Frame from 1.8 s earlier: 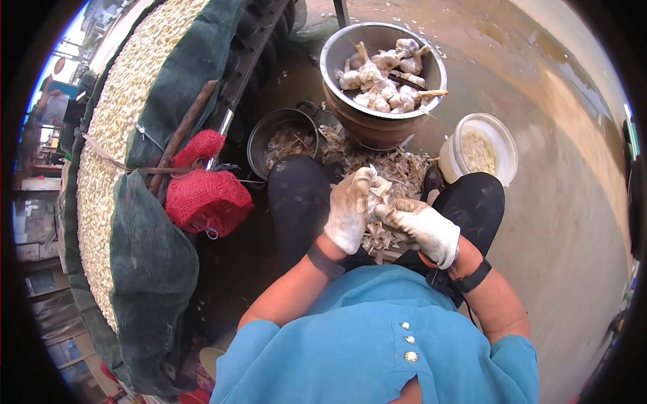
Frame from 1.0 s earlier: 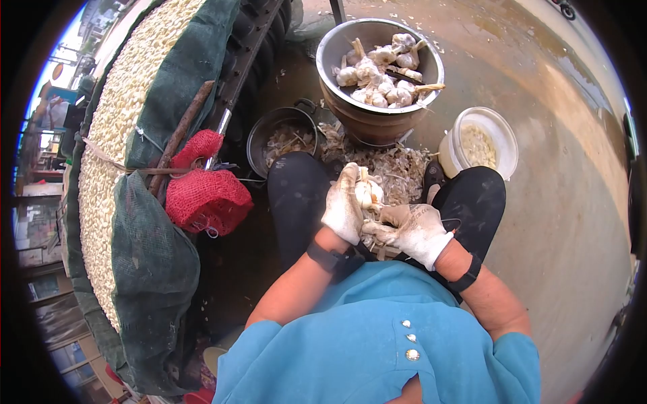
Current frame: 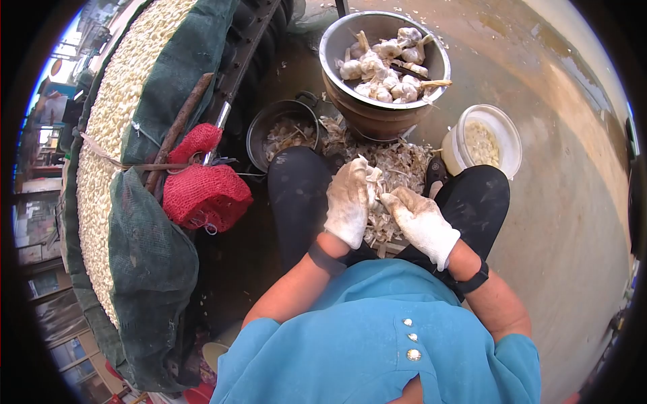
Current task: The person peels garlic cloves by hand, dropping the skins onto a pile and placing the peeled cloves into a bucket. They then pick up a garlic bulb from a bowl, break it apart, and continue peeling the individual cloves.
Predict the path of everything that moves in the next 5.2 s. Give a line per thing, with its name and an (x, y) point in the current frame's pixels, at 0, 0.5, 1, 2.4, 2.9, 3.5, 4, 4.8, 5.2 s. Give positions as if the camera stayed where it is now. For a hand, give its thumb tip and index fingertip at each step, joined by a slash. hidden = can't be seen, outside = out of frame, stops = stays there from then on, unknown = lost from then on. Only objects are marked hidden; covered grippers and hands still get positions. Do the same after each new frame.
white garlic bulb: (372, 184) (376, 185) (387, 195) (370, 201) (374, 196) (382, 194) (389, 197) (381, 203) (380, 204)
left hand: (370, 165)/(372, 172) (374, 170)/(373, 176) (377, 181)/(386, 183) (349, 173)/(373, 179) (358, 177)/(375, 180) (370, 186)/(376, 182) (383, 192)/(382, 185) (368, 182)/(382, 187) (380, 203)/(389, 187)
right hand: (387, 201)/(390, 208) (388, 200)/(390, 206) (392, 211)/(389, 218) (387, 225)/(393, 229) (393, 213)/(389, 212) (386, 213)/(386, 216) (393, 213)/(385, 219) (380, 217)/(382, 215) (387, 204)/(390, 215)

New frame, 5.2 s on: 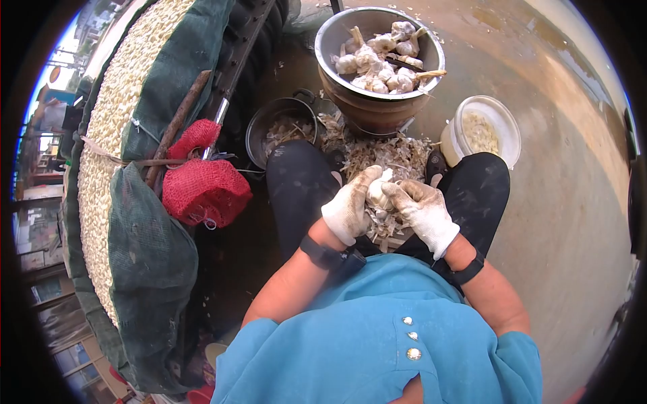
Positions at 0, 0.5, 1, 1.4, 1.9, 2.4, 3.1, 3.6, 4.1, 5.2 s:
small cutter with orange loop handle: hidden hidden hidden hidden (458, 213) (430, 237) hidden hidden hidden (422, 244)
left hand: (379, 190)/(387, 174) (388, 194)/(384, 178) (361, 162)/(376, 171) (375, 176)/(379, 169) (360, 166)/(376, 171) (358, 162)/(370, 164) (372, 162)/(387, 175) (370, 162)/(384, 178) (360, 159)/(378, 165) (368, 161)/(378, 169)
right hand: (385, 190)/(389, 202) (381, 207)/(392, 206) (378, 228)/(388, 234) (386, 202)/(402, 192) (388, 202)/(399, 197) (404, 186)/(395, 191) (395, 195)/(394, 203) (388, 199)/(386, 203) (376, 225)/(391, 222) (391, 190)/(384, 194)

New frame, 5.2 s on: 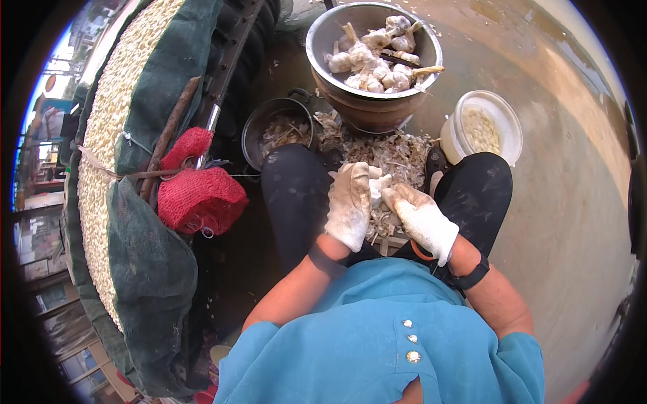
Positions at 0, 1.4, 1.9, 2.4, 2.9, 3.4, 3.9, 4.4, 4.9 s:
white garlic bulb: (376, 187) (387, 194) (383, 196) (363, 172) (367, 180) (372, 189) (375, 192) (376, 188) (374, 186)
left hand: (361, 169)/(373, 174) (375, 167)/(392, 183) (372, 168)/(391, 179) (350, 144)/(378, 154) (353, 152)/(378, 166) (364, 162)/(386, 175) (369, 167)/(390, 180) (362, 162)/(384, 171) (357, 157)/(388, 169)
right hand: (387, 196)/(381, 200) (392, 192)/(383, 194) (382, 214)/(383, 204) (373, 241)/(378, 239) (398, 210)/(398, 205) (393, 195)/(387, 189) (385, 196)/(375, 194) (372, 232)/(390, 230) (397, 198)/(387, 201)

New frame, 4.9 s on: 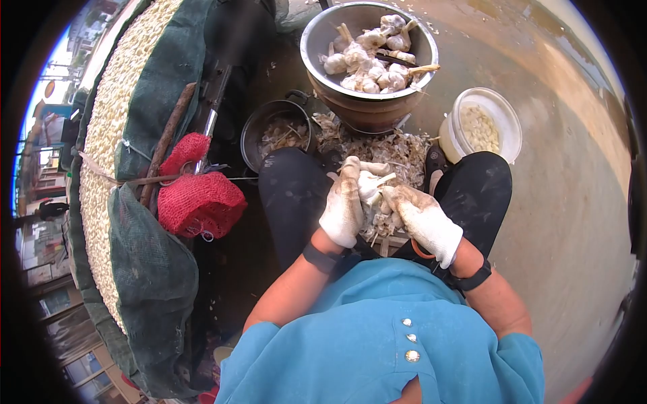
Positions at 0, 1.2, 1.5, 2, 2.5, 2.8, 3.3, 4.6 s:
white garlic bulb: (369, 188) (380, 201) (381, 205) (375, 206) (364, 199) (365, 202) (371, 200) (374, 197)
small cutter with orange loop handle: (420, 249) (430, 263) (429, 268) (425, 265) (421, 261) (419, 259) (415, 263) (458, 238)
left hand: (351, 160)/(383, 171) (363, 173)/(388, 170) (375, 179)/(396, 191) (376, 196)/(385, 194) (348, 178)/(371, 182) (354, 180)/(374, 186) (362, 185)/(376, 179) (365, 191)/(376, 182)
right hand: (393, 199)/(383, 203) (398, 198)/(399, 220) (396, 210)/(397, 224) (375, 218)/(373, 217) (378, 226)/(380, 225) (392, 209)/(378, 208) (386, 203)/(379, 214) (371, 244)/(388, 241)

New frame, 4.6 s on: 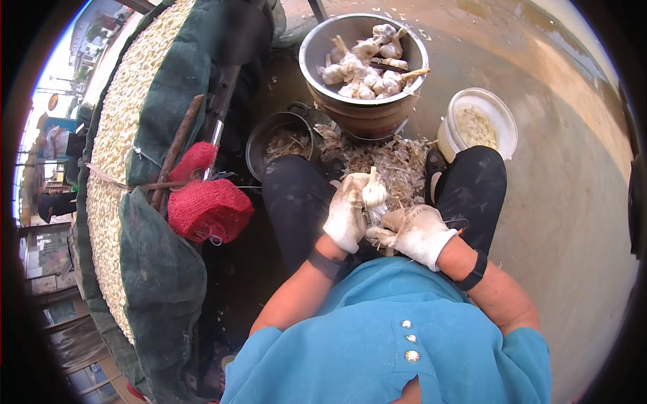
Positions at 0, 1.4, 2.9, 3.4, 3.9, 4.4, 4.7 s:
white garlic bulb: (373, 193) (378, 192) (377, 191) (357, 171) (353, 156) (331, 103) (333, 74)
small cutter with orange loop handle: (457, 227) (423, 247) (458, 218) (454, 221) (438, 138) (416, 74) (409, 71)
left hand: (364, 186)/(375, 179) (372, 178)/(377, 174) (366, 178)/(377, 179) (346, 160)/(362, 155) (354, 160)/(357, 143) (339, 107)/(342, 92) (318, 70)/(330, 65)
right hand: (372, 238)/(390, 236) (383, 193)/(376, 203) (372, 222)/(393, 220) (379, 239)/(385, 234) (402, 176)/(402, 177) (380, 97)/(373, 97) (371, 61)/(375, 61)

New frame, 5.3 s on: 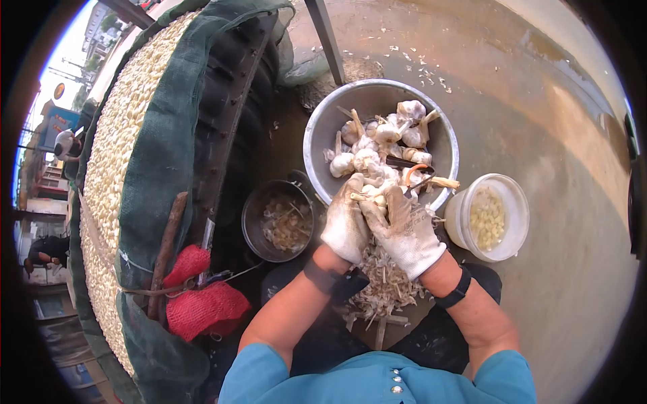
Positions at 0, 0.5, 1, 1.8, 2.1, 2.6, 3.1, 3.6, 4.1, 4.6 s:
white garlic bulb: (371, 194) (367, 187) (359, 179) (362, 186) (372, 190) (369, 189) (379, 202) (391, 210) (382, 210) (378, 205)
left hand: (357, 179)/(376, 177) (352, 173)/(374, 169) (341, 160)/(361, 152) (356, 174)/(365, 163) (364, 174)/(378, 174) (360, 173)/(376, 170) (394, 201)/(387, 187) (391, 211)/(392, 195) (390, 184)/(395, 190) (374, 180)/(383, 184)
right hand: (367, 212)/(381, 195) (389, 183)/(378, 187) (392, 186)/(382, 191) (404, 174)/(392, 175) (371, 193)/(381, 190) (402, 174)/(387, 176) (408, 168)/(398, 181) (402, 180)/(390, 188) (403, 184)/(391, 190) (395, 190)/(388, 183)

